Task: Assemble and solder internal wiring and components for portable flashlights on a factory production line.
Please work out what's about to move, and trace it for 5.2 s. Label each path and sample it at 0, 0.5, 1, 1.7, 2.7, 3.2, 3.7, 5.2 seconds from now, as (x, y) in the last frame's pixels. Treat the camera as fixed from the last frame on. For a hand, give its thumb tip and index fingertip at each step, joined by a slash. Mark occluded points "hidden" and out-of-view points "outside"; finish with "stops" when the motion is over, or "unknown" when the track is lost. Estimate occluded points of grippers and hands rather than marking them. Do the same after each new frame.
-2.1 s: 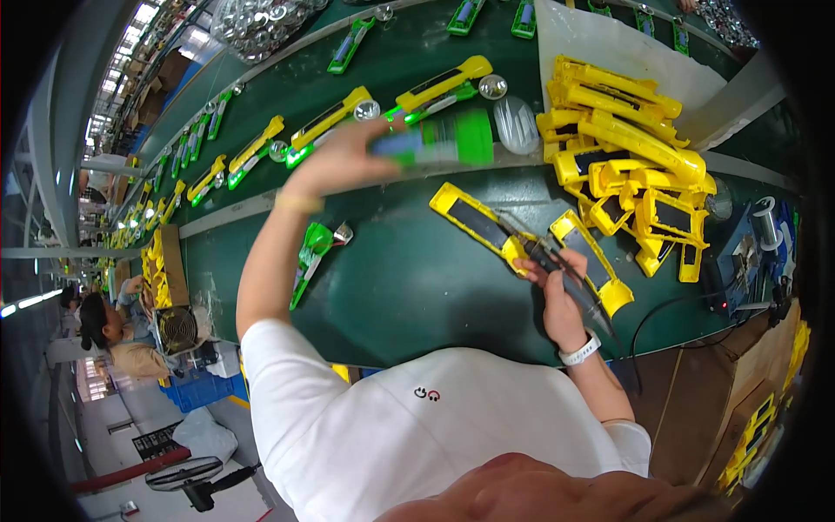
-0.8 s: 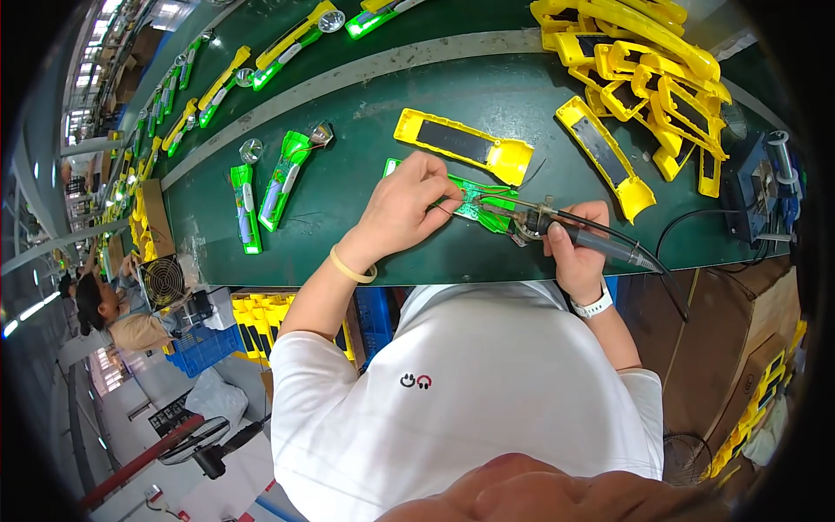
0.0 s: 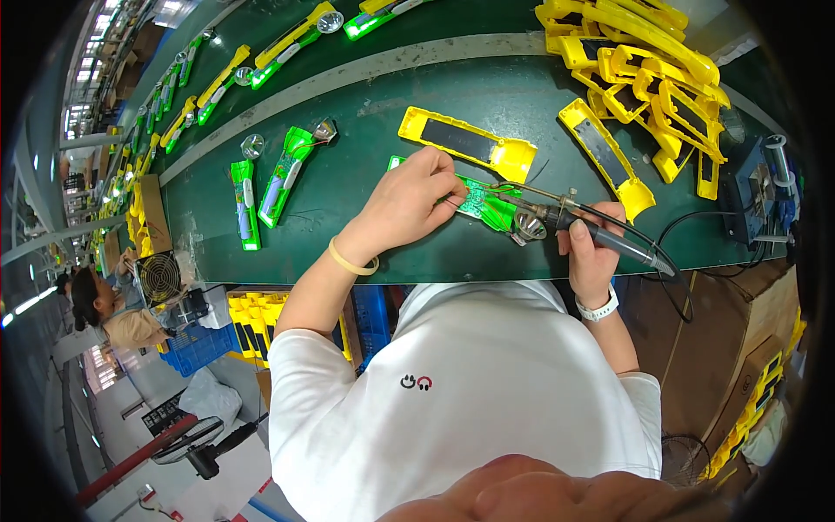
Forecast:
soldering iron with solder feeder: (579, 224) (580, 224) (573, 238) (574, 235) (565, 240) (589, 177) (606, 159) (577, 137)
left hand: (456, 203)/(455, 197) (423, 215)/(422, 202) (444, 212)/(460, 205) (441, 215)/(466, 205) (444, 213)/(465, 206) (450, 213)/(466, 202) (497, 195)/(501, 187) (482, 161)/(479, 160)
right hand: (570, 225)/(588, 215) (571, 222)/(588, 212) (568, 236)/(585, 229) (569, 234)/(584, 224) (552, 241)/(569, 229) (595, 176)/(593, 163) (605, 157)/(608, 144) (568, 135)/(576, 126)

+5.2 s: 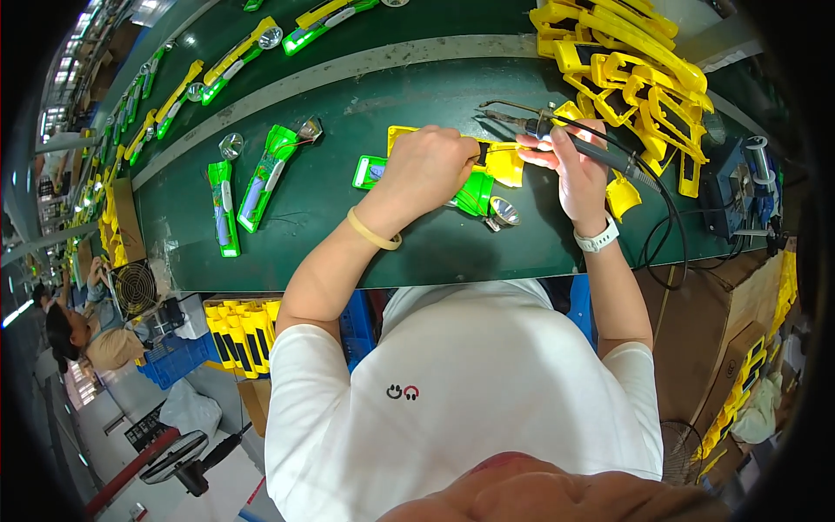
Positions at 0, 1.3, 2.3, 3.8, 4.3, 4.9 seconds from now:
soldering iron with solder feeder: (566, 138) (577, 174) (572, 172) (584, 207) (591, 208) (589, 177)
yellow flashlight shell with solar panel: (457, 151) (469, 161) stops
left hand: (468, 162)/(464, 161) (478, 171)/(471, 172) (476, 183)/(473, 172) stops
right hand: (558, 137)/(565, 127) (562, 170)/(567, 159) (559, 167)/(558, 160) (568, 202)/(583, 195) (572, 203)/(588, 197) (577, 169)/(582, 159)

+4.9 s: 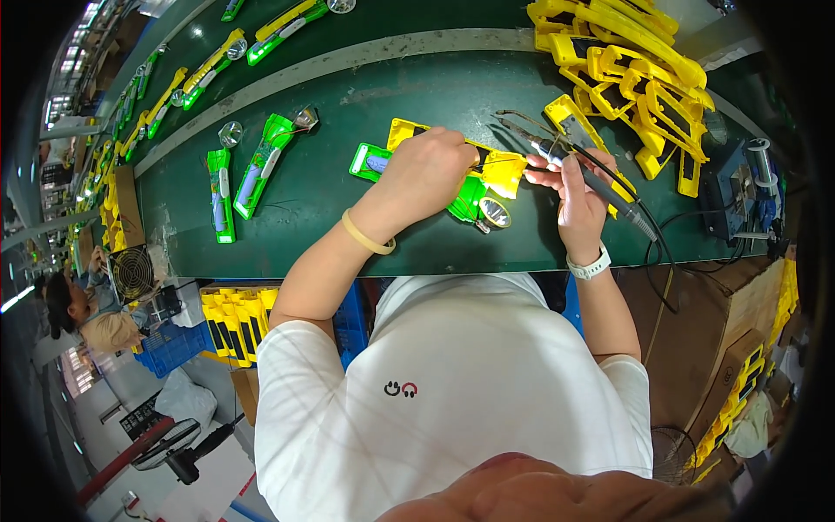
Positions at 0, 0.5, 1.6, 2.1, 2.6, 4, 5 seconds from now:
soldering iron with solder feeder: (581, 170) (578, 173) (501, 164) (633, 225) (592, 192) (610, 195) (587, 187)
green flashlight half with circuit board: (431, 181) (431, 181) (431, 181) (431, 181) (431, 181) (428, 193) outside
yellow flashlight shell with solar panel: (462, 153) (451, 153) (451, 153) (451, 153) (451, 153) (444, 165) outside
yellow flashlight shell with solar panel: (587, 144) (587, 144) (587, 144) (586, 152) (498, 133) (502, 136) (498, 121)
left hand: (461, 170)/(467, 163) (416, 157)/(417, 148) (401, 144)/(401, 138) (397, 142)/(398, 137) (399, 141)/(399, 138) (401, 172)/(419, 167) outside
right hand: (568, 161)/(574, 152) (559, 166)/(574, 160) (486, 170)/(502, 162) (641, 238)/(643, 220) (589, 185)/(586, 170) (606, 192)/(609, 179) (595, 206)/(597, 187)

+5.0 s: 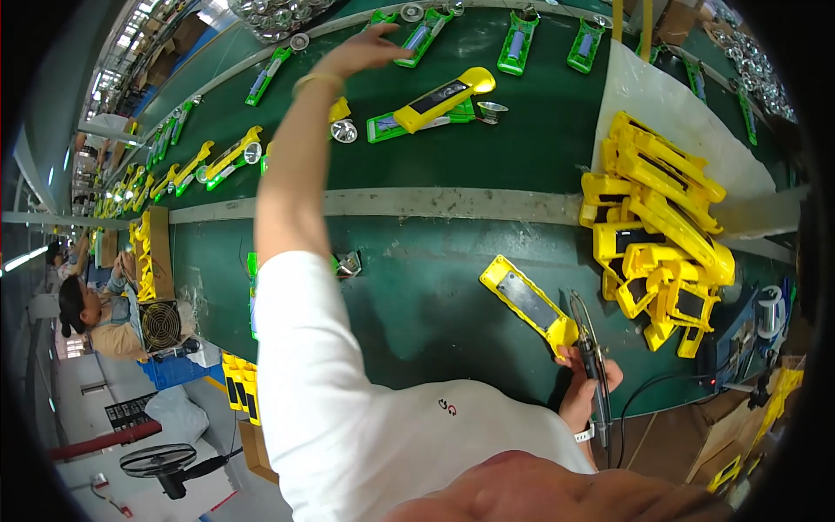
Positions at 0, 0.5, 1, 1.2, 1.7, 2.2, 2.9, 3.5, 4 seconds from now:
soldering iron with solder feeder: (591, 363) (589, 363) (618, 351) (606, 379) (554, 378) (553, 374) (552, 372) (565, 377) (566, 376)
yellow flashlight shell with solar panel: (528, 304) (527, 306) (478, 292) stops
green flashlight half with circuit board: (421, 38) (464, 219) (472, 326) stops
left hand: (414, 64)/(398, 36) (416, 227)/(432, 185) (398, 329)/(401, 301) (437, 351)/(447, 343) (467, 346)/(469, 339) (468, 344)/(470, 337) (470, 343)/(472, 337) (475, 345)/(473, 335) (463, 346)/(469, 342)
right hand: (591, 386)/(601, 359) (589, 376)/(594, 351) (623, 357)/(623, 338) (605, 381)/(612, 364) (543, 377)/(563, 367) (535, 374)/(558, 369) (537, 371)/(557, 367) (560, 374)/(574, 365) (553, 374)/(570, 365)

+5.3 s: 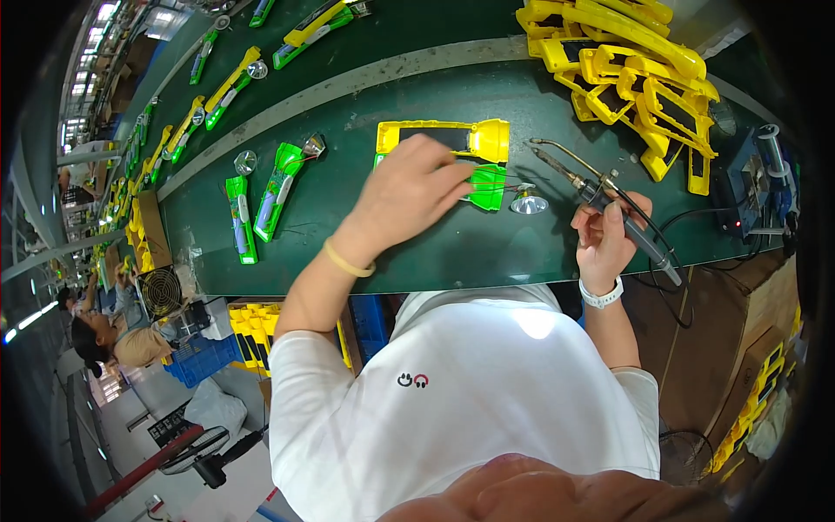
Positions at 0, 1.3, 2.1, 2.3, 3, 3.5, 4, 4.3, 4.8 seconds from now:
soldering iron with solder feeder: (613, 213) (562, 157) (557, 131) (555, 132) (551, 132) (517, 146) (496, 148) (503, 143) (755, 167)
yellow flashlight shell with solar panel: (444, 138) (449, 151) (451, 151) (452, 151) (452, 155) stops
left hand: (465, 195)/(474, 181) (454, 166)/(455, 163) (455, 163)/(457, 160) (458, 163)/(457, 160) (463, 167)/(455, 134) (407, 153)/(405, 149) (402, 160)/(403, 155) (402, 159)/(404, 154) (386, 164)/(389, 158)
right hand: (608, 205)/(615, 196) (545, 160)/(561, 149) (544, 130)/(553, 118) (537, 128)/(546, 118) (536, 130)/(547, 122) (504, 147)/(523, 135) (476, 153)/(494, 143) (490, 145)/(509, 138) (757, 168)/(761, 158)

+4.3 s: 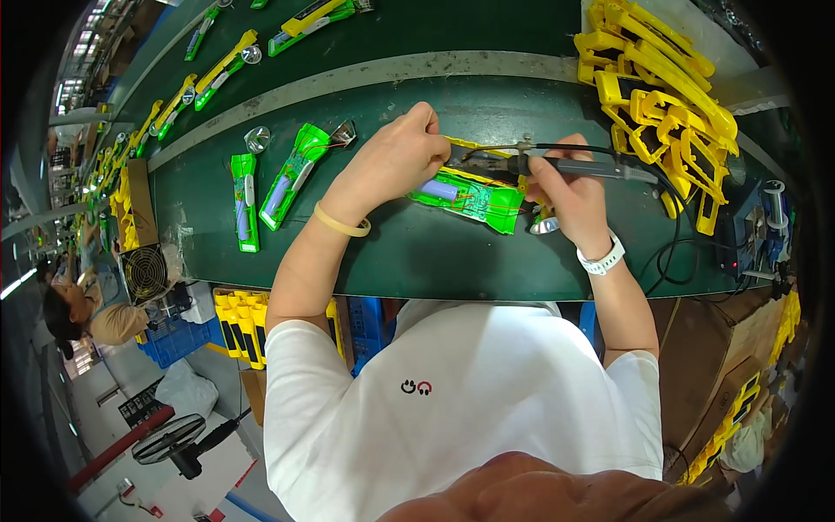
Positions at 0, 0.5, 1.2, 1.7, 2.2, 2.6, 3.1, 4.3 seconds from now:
soldering iron with solder feeder: (545, 166) (761, 229) (747, 255) (626, 201) (611, 176) (608, 174) (609, 180) (584, 249)
yellow flashlight shell with solar panel: (475, 162) (475, 162) (475, 162) (485, 173) (465, 107) outside stops
green flashlight half with circuit board: (465, 198) (465, 198) (465, 198) (465, 198) (453, 127) (405, 8) stops
green flashlight half with circuit board: (294, 175) (294, 175) (294, 175) (294, 175) (294, 175) (294, 175) (396, 205) (481, 207)
yellow flashlight shell with solar panel: (702, 164) (702, 164) (652, 111) (539, 121) (547, 138) (525, 133) (520, 128) (484, 162)
left hand: (435, 162)/(438, 158) (419, 166)/(424, 160) (427, 162)/(428, 160) (440, 153)/(445, 136) (411, 132)/(411, 89) (379, 23)/outside (385, 217)/(390, 182) (473, 215)/(474, 209)
right hand: (534, 166)/(551, 161) (763, 231)/(767, 221) (740, 267)/(754, 234) (616, 196)/(630, 171) (608, 177)/(611, 160) (604, 179)/(610, 162) (604, 176)/(605, 159) (569, 243)/(587, 235)

